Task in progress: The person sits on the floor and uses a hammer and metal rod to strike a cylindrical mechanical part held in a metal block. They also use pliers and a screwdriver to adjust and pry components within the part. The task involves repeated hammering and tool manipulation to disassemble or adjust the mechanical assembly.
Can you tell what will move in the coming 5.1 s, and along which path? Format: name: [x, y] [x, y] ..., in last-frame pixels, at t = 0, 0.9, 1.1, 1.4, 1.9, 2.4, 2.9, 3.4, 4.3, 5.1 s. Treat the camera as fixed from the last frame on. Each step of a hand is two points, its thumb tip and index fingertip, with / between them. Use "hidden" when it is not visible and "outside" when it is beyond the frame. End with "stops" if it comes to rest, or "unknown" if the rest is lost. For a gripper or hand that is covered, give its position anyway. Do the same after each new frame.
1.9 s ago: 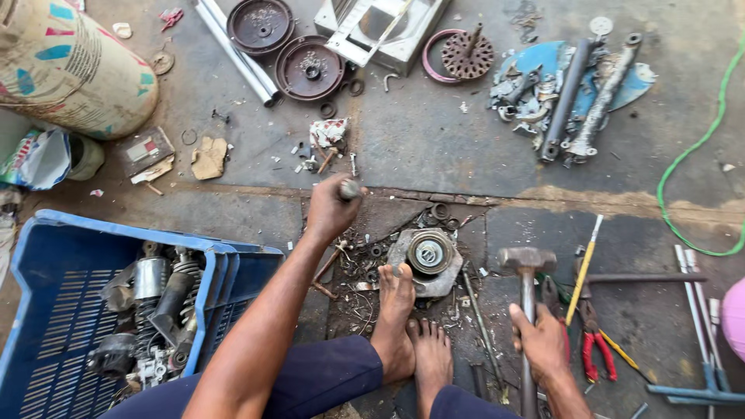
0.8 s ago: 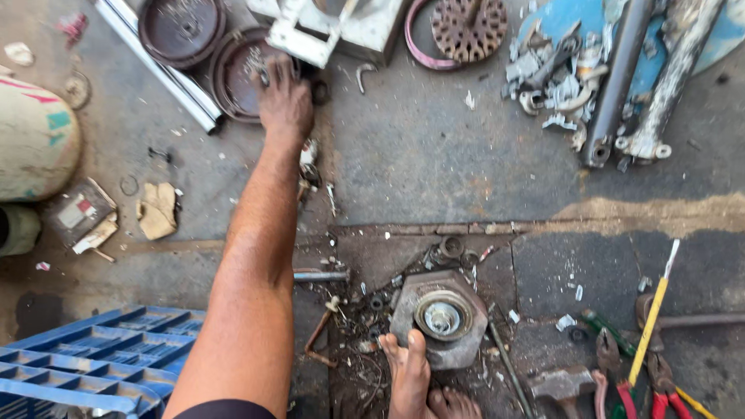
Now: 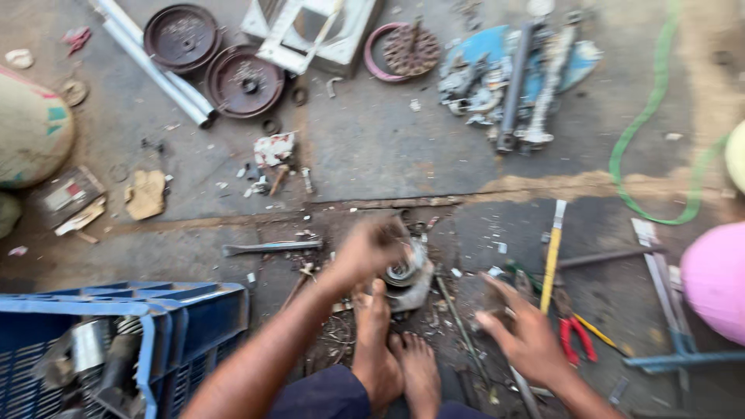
pliers with pink and red handles: [526, 293] [526, 293] [526, 293] [526, 293] [526, 293] [526, 293] [526, 293] [526, 293] [538, 305] [435, 331]
left hand: [400, 252]/[403, 242] [400, 288]/[374, 250] [405, 284]/[380, 241] [406, 284]/[388, 244] [407, 285]/[392, 248] [409, 294]/[402, 247] [415, 297]/[402, 247] [415, 296]/[403, 243] [383, 256]/[402, 226] [376, 250]/[394, 227]
right hand: [489, 322]/[490, 287] [464, 260]/[466, 250] [452, 276]/[452, 265] [432, 279]/[433, 261] [400, 277]/[414, 266] [407, 280]/[415, 271] [414, 278]/[410, 269] [415, 268]/[413, 262] [547, 330]/[560, 325] [452, 361]/[429, 343]

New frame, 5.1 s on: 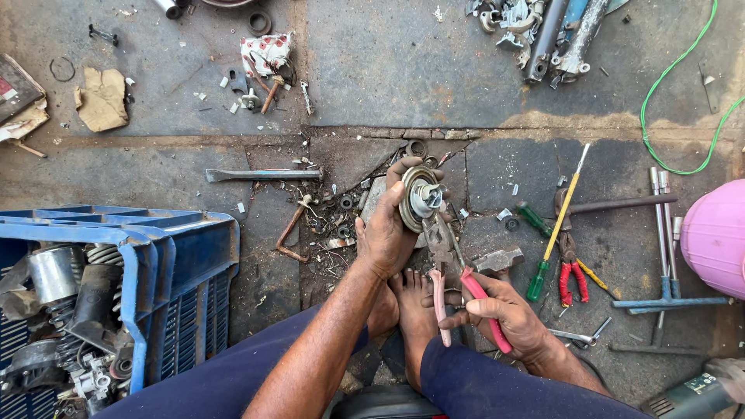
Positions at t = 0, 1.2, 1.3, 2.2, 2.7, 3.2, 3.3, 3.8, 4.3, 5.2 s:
round metal mechanical part: [421, 198] [426, 217] [436, 224] [435, 218] [435, 220] [433, 223] [432, 223] [431, 224] [400, 329] [235, 400]
pliers with pink and red handles: [451, 274] [445, 287] [448, 294] [443, 293] [446, 297] [444, 298] [438, 294] [434, 288] [506, 337] [399, 416]
left hand: [400, 183]/[418, 160] [423, 202]/[422, 192] [436, 210]/[434, 198] [429, 201]/[429, 191] [433, 222]/[429, 196] [429, 219]/[434, 193] [426, 213]/[429, 192] [421, 204]/[432, 183] [297, 354]/[400, 199] outside/[213, 253]
right hand: [471, 303]/[443, 285] [443, 315]/[435, 295] [441, 316]/[428, 310] [431, 313]/[431, 314] [438, 317]/[432, 313] [433, 320]/[431, 317] [428, 313]/[433, 317] [426, 309]/[422, 311] [476, 367]/[488, 350] outside

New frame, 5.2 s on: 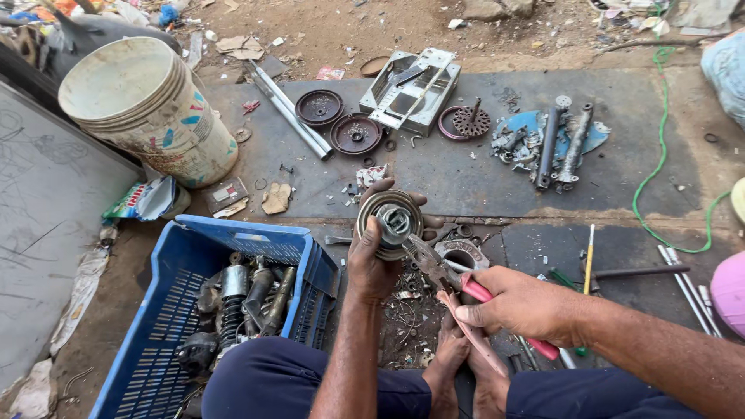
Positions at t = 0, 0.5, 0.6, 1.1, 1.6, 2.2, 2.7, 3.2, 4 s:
round metal mechanical part: [391, 225] [406, 237] [407, 241] [402, 252] [409, 253] [403, 237] [437, 252] [448, 275] [444, 278]
pliers with pink and red handles: [454, 289] [453, 316] [452, 321] [447, 329] [437, 333] [462, 314] [665, 240] [574, 309] [576, 320]
left hand: [369, 217]/[389, 178] [388, 226]/[414, 202] [385, 228]/[413, 207] [386, 244]/[407, 218] [393, 248]/[416, 217] [370, 215]/[406, 204] [415, 236]/[440, 238] [443, 260]/[450, 271] [448, 278]/[437, 275]
right hand: [454, 311]/[447, 314] [440, 330]/[436, 329] [437, 330]/[437, 333] [429, 337]/[433, 335] [417, 344]/[420, 339] [453, 339]/[445, 329] [648, 273]/[634, 225] [567, 326]/[582, 309] [570, 342]/[578, 317]

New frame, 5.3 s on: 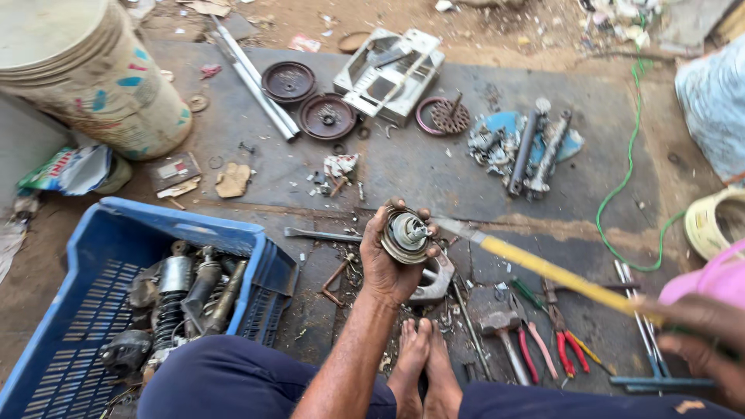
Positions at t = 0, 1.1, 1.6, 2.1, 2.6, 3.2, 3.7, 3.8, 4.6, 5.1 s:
round metal mechanical part: [406, 235] [380, 228] [381, 221] [403, 231] [411, 234] [439, 249] [438, 248] [437, 249] [419, 257] [401, 258]
long yellow screwdriver with green handle: [559, 275] [498, 303] [506, 262] [545, 315] [544, 326] stops
left hand: [380, 209]/[400, 205] [354, 205]/[382, 187] [386, 220]/[378, 174] [411, 229]/[398, 189] [416, 234]/[407, 201] [439, 249]/[438, 213] [437, 254]/[433, 213] [436, 256]/[434, 216] [407, 246]/[421, 224] [393, 244]/[398, 232]
right hand: [665, 340]/[645, 303] [569, 380]/[556, 339] [536, 333]/[533, 319] [537, 348]/[555, 350] [490, 310]/[507, 302] [454, 259]/[459, 249] [454, 262]/[458, 259] [455, 261]/[459, 259] [459, 266]/[469, 256] [536, 352]/[556, 352]

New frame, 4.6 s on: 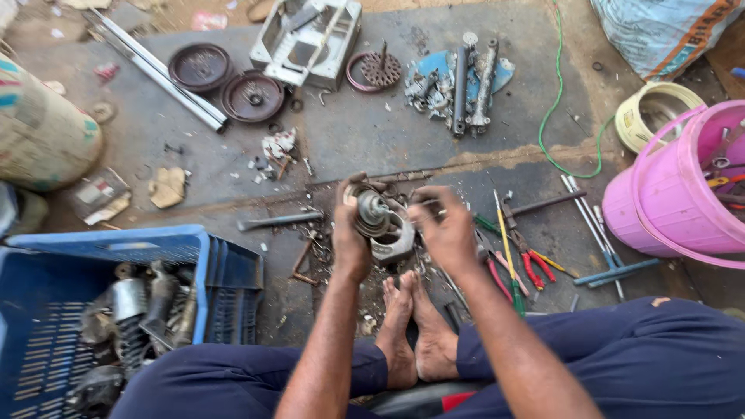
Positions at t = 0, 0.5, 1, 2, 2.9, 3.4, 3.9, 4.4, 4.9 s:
round metal mechanical part: [370, 212] [353, 217] [338, 207] [321, 205] [323, 216] [332, 213] [404, 236] [386, 234] [358, 222]
long yellow screwdriver with green handle: [508, 248] [507, 247] [488, 209] [437, 272] [407, 312] [459, 249] [451, 168] [482, 183] [478, 170]
flat silver washer ring: hidden hidden hidden hidden hidden hidden [414, 237] [456, 222] [453, 196]
small metal coil spring: hidden hidden hidden hidden hidden hidden hidden [386, 233] [359, 219]
left hand: [355, 203]/[365, 178] [342, 205]/[344, 192] [312, 187]/[325, 181] [293, 183]/[309, 178] [297, 194]/[304, 191] [308, 188]/[321, 191] [400, 224]/[423, 193] [380, 215]/[402, 193] [343, 202]/[357, 183]
right hand: [413, 212]/[420, 200] [506, 275]/[523, 270] [493, 237]/[501, 231] [501, 327]/[486, 292] [446, 376]/[437, 326] [466, 333]/[468, 319] [403, 253]/[438, 235] [481, 220]/[455, 220] [449, 194]/[455, 205]

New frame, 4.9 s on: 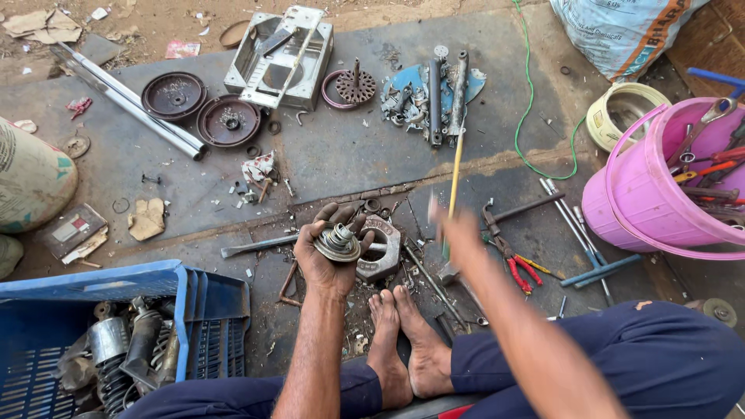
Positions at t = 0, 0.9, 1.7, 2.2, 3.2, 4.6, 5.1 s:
round metal mechanical part: [338, 242] [354, 238] [347, 264] [340, 266] [248, 277] [382, 285] [371, 280]
long yellow screwdriver with green handle: [455, 180] [468, 186] [368, 202] [341, 211] [396, 195] [358, 256] [365, 240]
small metal coil spring: [339, 240] [356, 237] [341, 266] [319, 279] hidden [271, 123] [271, 123]
left hand: [321, 224]/[334, 203] [311, 216]/[358, 203] [307, 256]/[338, 223] [323, 260]/[343, 233] [200, 288]/[224, 249] [347, 268]/[381, 250] [342, 264]/[371, 246]
right hand: [430, 206]/[437, 216] [491, 258]/[492, 236] [375, 290]/[380, 251] [352, 292]/[353, 259] [384, 241]/[392, 228] [381, 309]/[384, 274] [386, 300]/[383, 264]

